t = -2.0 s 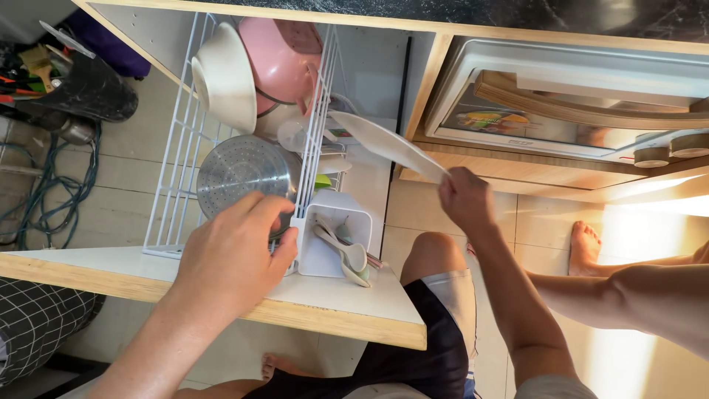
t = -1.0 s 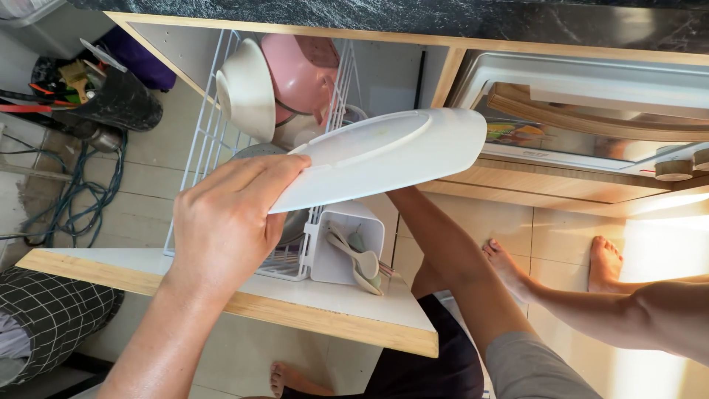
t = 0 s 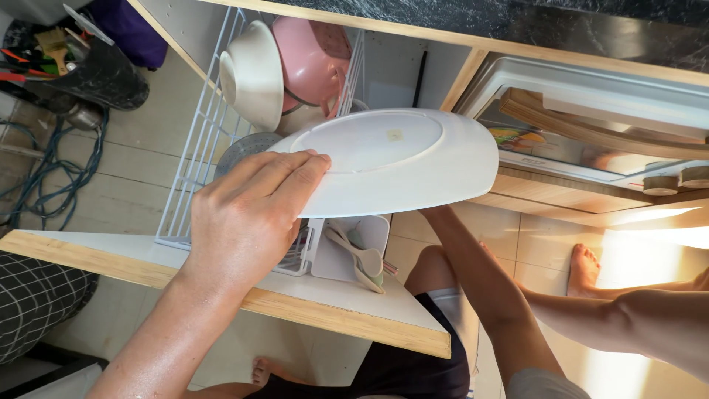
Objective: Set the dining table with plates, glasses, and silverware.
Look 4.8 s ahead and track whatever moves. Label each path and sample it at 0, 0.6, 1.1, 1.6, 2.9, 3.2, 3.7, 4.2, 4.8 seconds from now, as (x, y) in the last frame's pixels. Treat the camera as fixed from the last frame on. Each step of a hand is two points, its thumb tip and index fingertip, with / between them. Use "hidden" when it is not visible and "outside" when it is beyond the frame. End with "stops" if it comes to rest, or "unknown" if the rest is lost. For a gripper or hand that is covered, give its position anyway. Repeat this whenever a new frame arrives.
white square plate: (382, 162) (402, 258) (138, 320) (77, 312) (137, 272) (132, 286) (121, 285) (98, 323) outside
white square plate: hidden (533, 252) (351, 363) (312, 341) (238, 301) (221, 306) (200, 293) (185, 319) (134, 397)
pull-out dish rack drawer: (238, 286) (238, 286) (238, 286) (238, 286) hidden hidden (360, 276) hidden hidden
left hand: (291, 189)/(318, 156) (254, 298)/(272, 268) outside/(83, 369) outside/(77, 373) (91, 353)/(128, 325) (133, 359)/(130, 330) (121, 354)/(125, 328) (110, 393)/(121, 367) outside
right hand: (415, 180)/(418, 166) (588, 308)/(589, 302) (412, 384)/(419, 377) (371, 345)/(360, 341) (305, 306)/(297, 302) (295, 302)/(288, 300) (341, 262)/(343, 257) (309, 258)/(325, 239) (203, 300)/(183, 306)

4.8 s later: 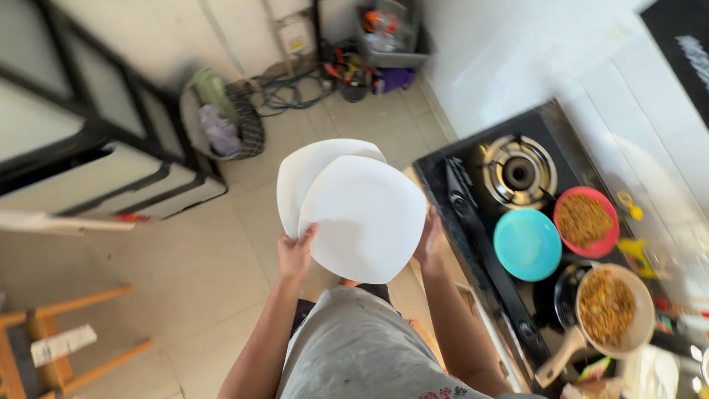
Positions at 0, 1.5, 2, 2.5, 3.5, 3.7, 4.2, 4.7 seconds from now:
white square plate: (328, 191) outside outside outside outside outside outside outside
white square plate: (363, 218) outside outside outside outside stops
left hand: (314, 226)/(315, 224) outside outside outside outside outside outside outside
right hand: (429, 209)/(408, 203) outside outside outside outside outside outside outside

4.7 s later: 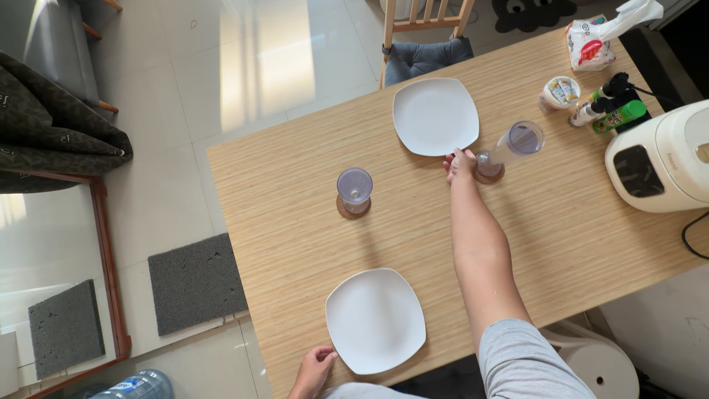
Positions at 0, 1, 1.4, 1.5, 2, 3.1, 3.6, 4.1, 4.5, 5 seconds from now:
white square plate: (435, 116) (418, 131) (418, 131) (418, 131) hidden hidden hidden hidden hidden hidden
wooden chair with flat dark seat: (443, 382) outside outside outside outside hidden hidden hidden hidden hidden
left hand: (336, 351)/(335, 348) (328, 361)/(326, 365) outside outside outside outside outside outside outside outside
right hand: (456, 147)/(458, 148) outside outside outside outside outside outside outside outside outside

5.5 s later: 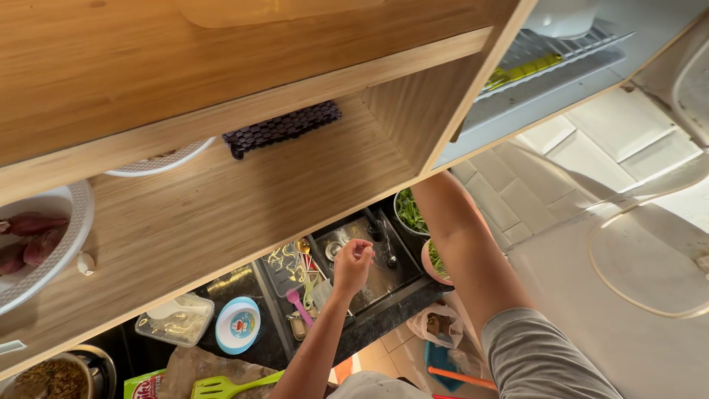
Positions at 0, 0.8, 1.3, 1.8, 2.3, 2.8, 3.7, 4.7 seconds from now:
metal spoon and fork: hidden hidden (399, 214) (331, 212) (309, 227) (312, 206) (297, 198) (306, 181)
left hand: (368, 247)/(369, 246) (357, 232)/(358, 231) (386, 227)/(373, 207) (330, 220)/(336, 226) (311, 232)/(317, 237) (313, 215)/(319, 221) (302, 207)/(313, 215) (310, 191)/(321, 198)
right hand: (378, 116)/(382, 113) (406, 125)/(413, 112) (414, 207)/(410, 203) (365, 149)/(362, 148) (339, 132)/(337, 132) (376, 168)/(376, 169) (391, 166)/(392, 171) (398, 79)/(397, 94)

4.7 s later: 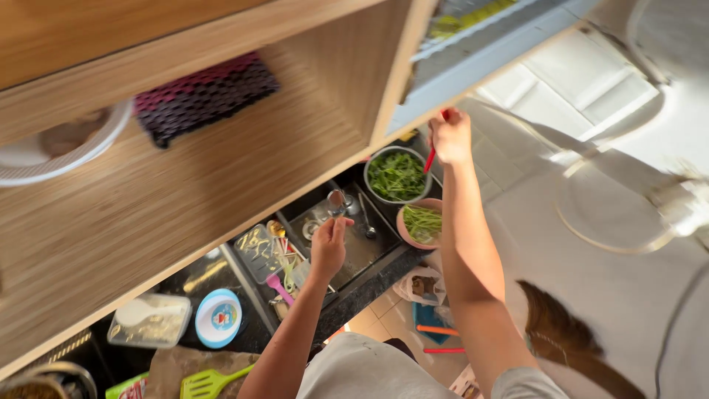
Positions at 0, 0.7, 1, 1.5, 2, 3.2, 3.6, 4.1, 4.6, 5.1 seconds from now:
metal spoon and fork: (336, 208) (471, 273) (526, 384) outside outside hidden hidden hidden hidden hidden
red fork and metal spoon: (434, 150) (496, 339) outside outside outside hidden hidden hidden hidden hidden
left hand: (341, 219)/(350, 225) (467, 297)/(461, 298) outside outside outside unknown
right hand: (431, 107)/(430, 121) (517, 323)/(506, 331) outside outside outside unknown

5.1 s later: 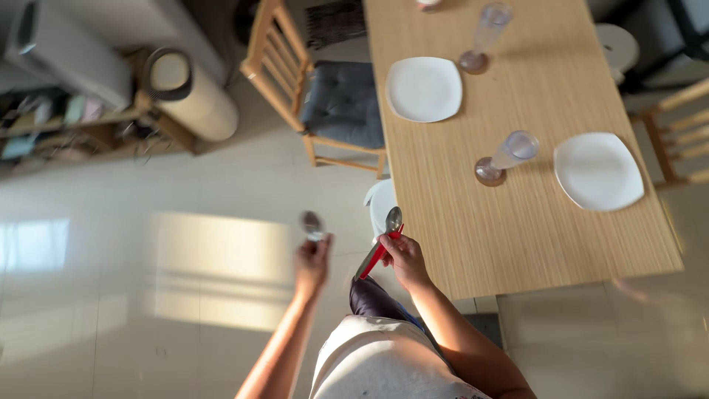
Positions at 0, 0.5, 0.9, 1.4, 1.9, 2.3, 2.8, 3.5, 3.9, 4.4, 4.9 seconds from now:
wooden chair with tufted gray cushion: (321, 100) (321, 100) (325, 70) (329, 75) (338, 51) (415, 59) stops
metal spoon and fork: (312, 231) (241, 84) (243, 53) (268, 77) (280, 38) outside outside (474, 27) (522, 102) (530, 121) (538, 115)
red fork and metal spoon: (382, 244) (378, 169) (370, 138) (369, 114) (407, 97) (430, 91) (439, 82) (493, 41) (509, 140) (499, 148) (498, 155)
white tissue sheet: hidden hidden hidden hidden outside outside outside outside (497, 86) (504, 116) (508, 129)
left hand: (324, 235)/(327, 244) (258, 95)/(252, 109) (264, 67)/(253, 76) (286, 94)/(273, 101) (294, 46)/(286, 59) outside outside (460, 25)/(465, 33) (515, 107)/(511, 110) (520, 125)/(518, 124) (522, 122)/(523, 118)
right hand: (385, 237)/(379, 242) (382, 163)/(377, 167) (376, 133)/(369, 136) (374, 107)/(368, 111) (409, 92)/(404, 94) (434, 86)/(428, 89) (434, 78)/(432, 82) (478, 38)/(488, 33) (501, 126)/(502, 130) (494, 144)/(489, 142) (498, 151)/(490, 148)

